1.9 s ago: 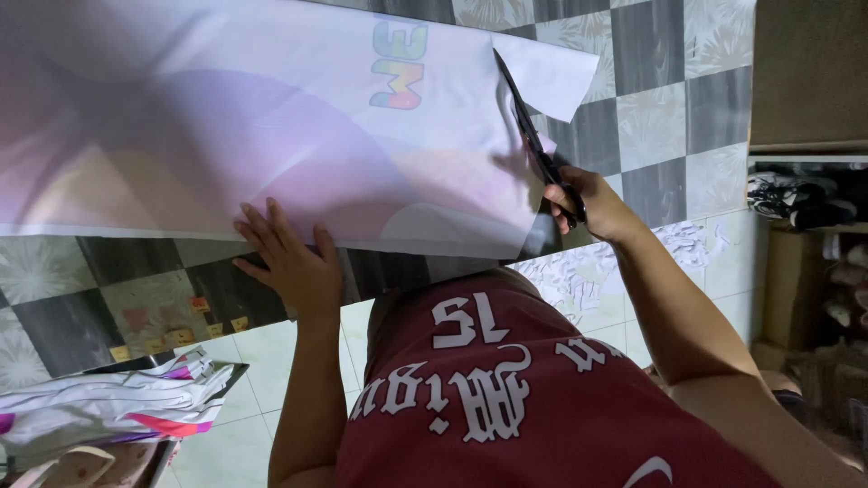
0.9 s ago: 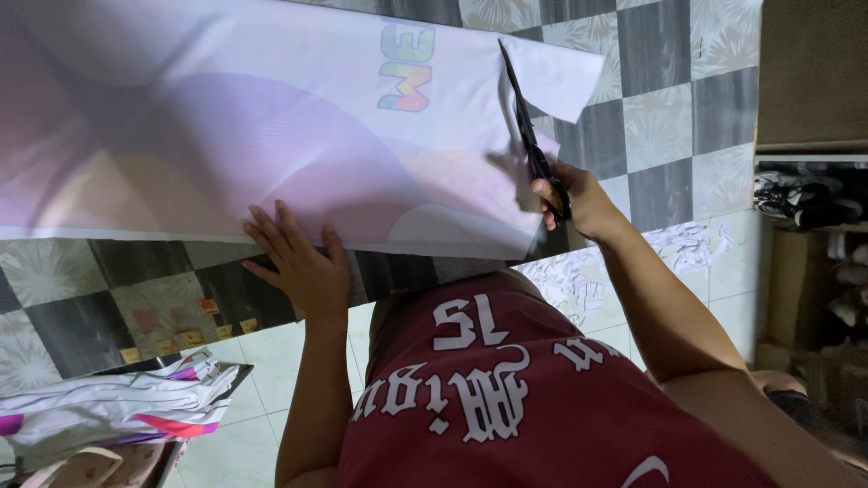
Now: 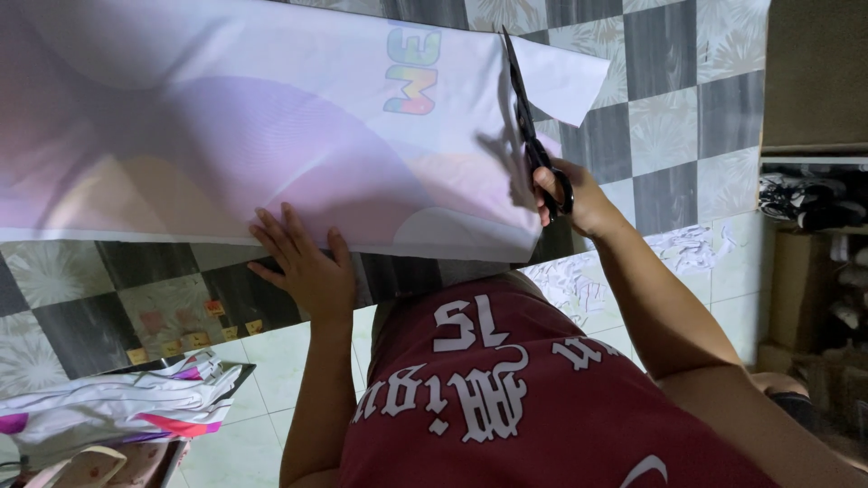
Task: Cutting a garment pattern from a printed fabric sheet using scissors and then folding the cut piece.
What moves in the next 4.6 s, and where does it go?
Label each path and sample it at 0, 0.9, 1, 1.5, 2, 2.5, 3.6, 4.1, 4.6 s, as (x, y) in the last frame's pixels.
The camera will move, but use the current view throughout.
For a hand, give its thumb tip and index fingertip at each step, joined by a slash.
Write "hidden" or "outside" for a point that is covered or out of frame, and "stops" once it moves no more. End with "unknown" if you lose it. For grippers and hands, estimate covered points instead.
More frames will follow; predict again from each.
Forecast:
large black scissors: (532, 138) (593, 154) (644, 181) (745, 214) (642, 236) (644, 252) (621, 261) (622, 267) (591, 255)
pink and lilac printed fabric panel: (269, 134) (269, 134) (269, 134) (282, 144) (420, 182) (465, 205) (474, 200) stops
white wedge-shaped fabric offcut: (567, 83) (624, 111) (663, 136) hidden hidden hidden hidden hidden hidden
left hand: (333, 228)/(285, 204) (334, 231)/(285, 204) (334, 229)/(284, 205) (332, 235)/(282, 212) (541, 263)/(530, 257) (540, 259)/(537, 262) (552, 251)/(540, 253) (545, 257)/(544, 260) (548, 260)/(548, 265)
right hand: (532, 166)/(532, 184) (596, 181)/(593, 199) (640, 203)/(635, 220) (726, 243)/(728, 229) (694, 266)/(680, 255) (682, 269)/(666, 266) (652, 282)/(652, 275) (648, 291)/(656, 283) (618, 278)/(616, 274)

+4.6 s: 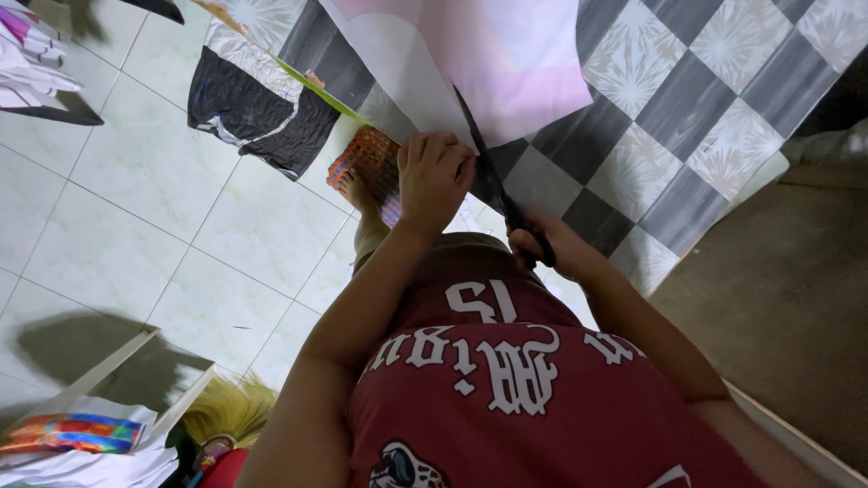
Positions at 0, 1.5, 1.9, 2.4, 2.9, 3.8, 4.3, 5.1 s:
large black scissors: (505, 197) (483, 158) (479, 149) (465, 120) (473, 124) (476, 76) (490, 64) (503, 38)
pink and lilac printed fabric panel: (461, 43) (458, 36) (456, 28) (457, 22) (460, 17) outside outside outside
white oblong fabric offcut: hidden (423, 101) (419, 93) (415, 87) (417, 85) (409, 81) stops
right hand: (509, 232)/(508, 236) (491, 194)/(504, 206) (490, 181)/(497, 194) (473, 153)/(478, 170) (479, 156)/(489, 169) (477, 120)/(509, 127) (506, 99)/(538, 95) (540, 76)/(555, 64)

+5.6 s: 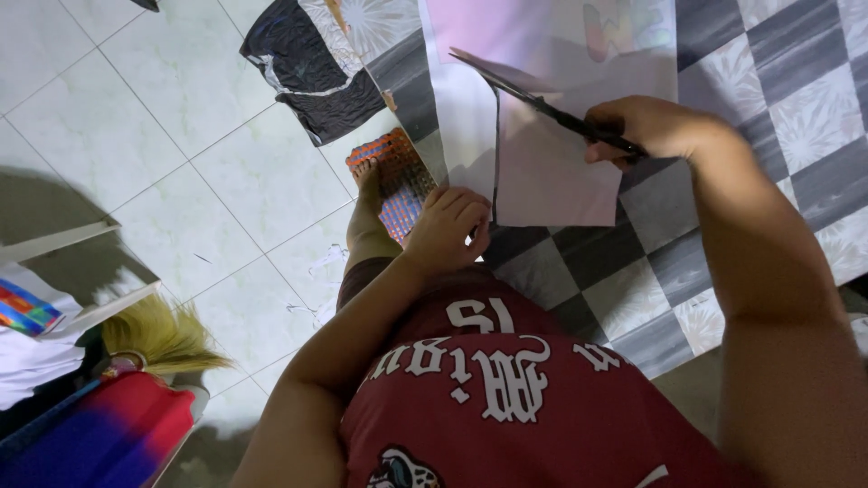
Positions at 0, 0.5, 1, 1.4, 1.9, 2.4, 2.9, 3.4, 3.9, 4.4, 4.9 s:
large black scissors: (559, 117) (563, 96) (555, 78) (556, 59) (552, 50) (549, 73) (638, 355) (625, 426) (445, 204) (449, 146) (455, 128)
pink and lilac printed fabric panel: (549, 65) (552, 63) (551, 57) (551, 59) (549, 64) (556, 56) (556, 56) (530, 23) outside outside outside
white oblong fabric offcut: (468, 136) (466, 135) (465, 135) (465, 136) (465, 137) (464, 174) (570, 334) (519, 353) hidden hidden hidden
left hand: (487, 220)/(484, 222) (481, 219)/(482, 220) (481, 219)/(482, 220) (478, 218)/(480, 221) (477, 217)/(478, 220) (482, 242)/(485, 233) (481, 184)/(475, 189) (428, 27)/(418, 34) (420, 33)/(417, 33) (421, 26)/(410, 32) (420, 21)/(404, 24)
right hand: (577, 158)/(607, 158) (596, 140)/(611, 133) (595, 122)/(619, 107) (600, 109)/(621, 83) (599, 98)/(624, 64) (573, 143)/(572, 120) (622, 391)/(612, 378) (599, 401)/(608, 404) (430, 245)/(433, 244) (440, 179)/(441, 196) (450, 162)/(455, 176)

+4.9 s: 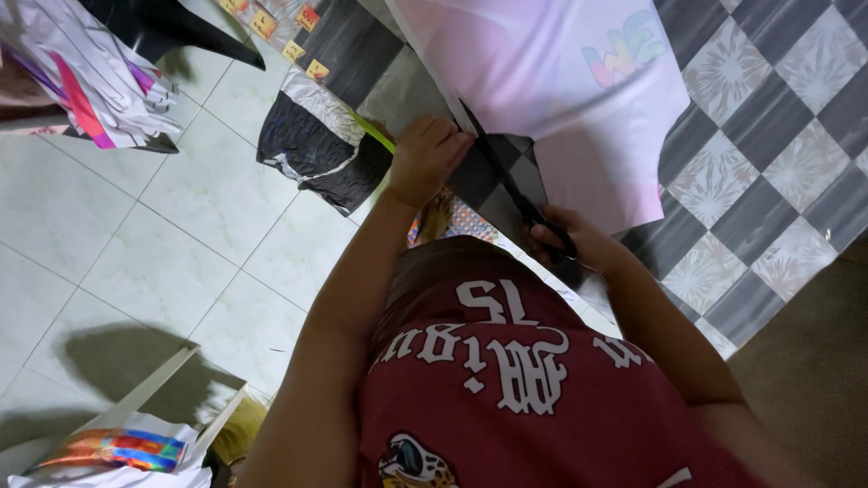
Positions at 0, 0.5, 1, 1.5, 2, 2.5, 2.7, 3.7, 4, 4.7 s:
large black scissors: (518, 198) (521, 206) (516, 207) (505, 177) (501, 174) (482, 142) (481, 141) (463, 109) (458, 103) (446, 75)
pink and lilac printed fabric panel: (542, 57) (540, 53) (534, 50) (534, 39) (530, 32) (525, 21) (524, 19) (515, 5) outside outside
right hand: (526, 229)/(530, 235) (526, 236)/(533, 242) (519, 241)/(531, 246) (511, 203)/(519, 219) (504, 205)/(521, 218) (494, 171)/(503, 193) (494, 172)/(503, 188) (475, 140)/(481, 159) (470, 137)/(483, 156) (452, 99)/(463, 123)

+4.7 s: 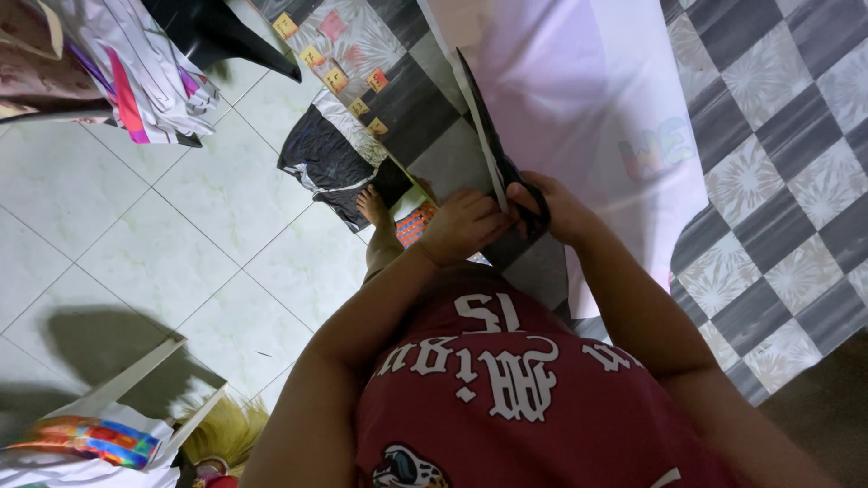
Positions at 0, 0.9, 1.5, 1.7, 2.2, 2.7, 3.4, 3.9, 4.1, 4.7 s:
large black scissors: (500, 156) (511, 168) (557, 220) (576, 241) (558, 206) (552, 188) (490, 136) (490, 126) (484, 120) (483, 119)
pink and lilac printed fabric panel: (567, 95) (555, 86) (564, 82) (564, 82) (548, 39) (545, 31) (535, 14) stops
left hand: (510, 226)/(504, 219) (427, 151)/(429, 155) (349, 101)/(347, 100) (358, 92)/(329, 63) (452, 61)/(438, 61) (448, 49)/(445, 44) (448, 79)/(448, 70) stops
right hand: (504, 180)/(507, 198) (528, 197)/(524, 209) (564, 267)/(574, 265) (592, 290)/(593, 287) (561, 255)/(573, 254) (560, 229)/(556, 236) (497, 165)/(490, 173) (498, 157)/(494, 171) (493, 149)/(490, 164) (491, 150)/(491, 166)

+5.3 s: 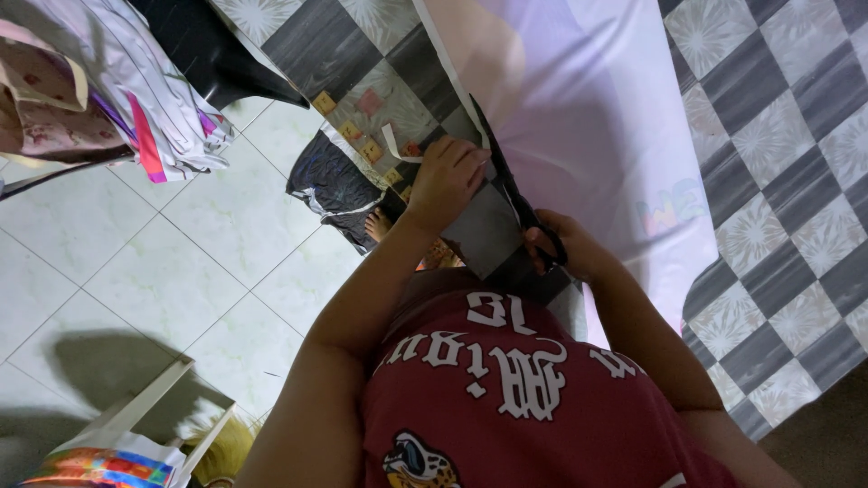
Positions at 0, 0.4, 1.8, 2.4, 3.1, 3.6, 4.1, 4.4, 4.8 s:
large black scissors: (514, 192) (515, 188) (509, 180) (496, 151) (486, 122) (484, 113) (466, 84) (465, 80) (463, 72)
pink and lilac printed fabric panel: (570, 115) (569, 114) (567, 111) (563, 104) (560, 85) (555, 76) (541, 60) (539, 55) (534, 48)
left hand: (485, 157)/(490, 152) (485, 154)/(489, 151) (483, 160)/(483, 159) (482, 164)/(483, 162) (473, 163)/(477, 161) (477, 164)/(475, 160) (469, 165)/(467, 169) (469, 167)/(467, 169) (459, 161)/(459, 167)
right hand: (522, 226)/(524, 237) (526, 218)/(515, 230) (516, 207)/(518, 226) (501, 177)/(504, 197) (486, 146)/(498, 172) (491, 145)/(500, 165) (470, 104)/(481, 137) (468, 104)/(483, 134) (461, 94)/(479, 124)

